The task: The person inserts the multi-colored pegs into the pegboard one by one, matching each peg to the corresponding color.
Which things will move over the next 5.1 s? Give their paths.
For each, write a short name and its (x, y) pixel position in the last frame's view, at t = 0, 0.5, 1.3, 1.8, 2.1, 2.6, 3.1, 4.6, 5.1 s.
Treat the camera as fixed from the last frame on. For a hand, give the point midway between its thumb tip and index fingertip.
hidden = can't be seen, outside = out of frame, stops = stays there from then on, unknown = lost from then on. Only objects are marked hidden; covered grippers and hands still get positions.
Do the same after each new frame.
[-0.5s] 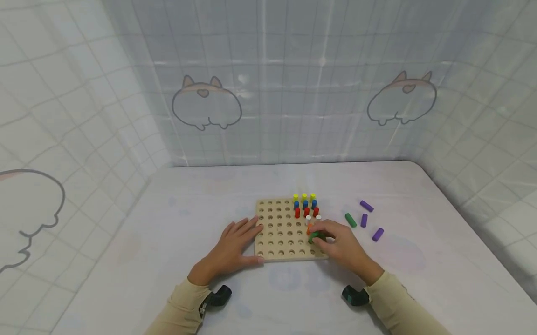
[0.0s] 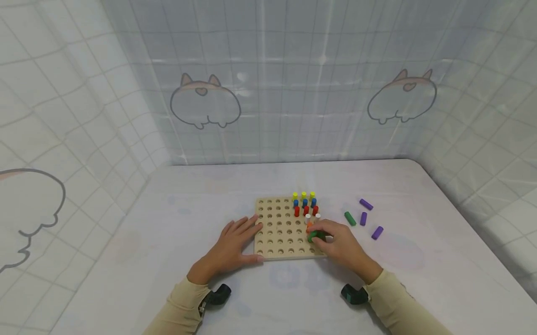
right hand: (303, 238) (303, 236) (302, 236) (302, 236) (303, 236) (303, 234) (310, 225) (345, 217) (345, 218)

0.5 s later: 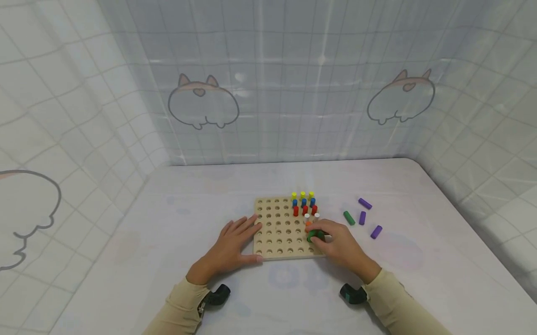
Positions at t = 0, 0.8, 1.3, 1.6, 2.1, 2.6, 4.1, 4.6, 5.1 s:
right hand: (302, 238) (301, 238) (300, 238) (301, 238) (302, 236) (308, 227) (344, 219) stops

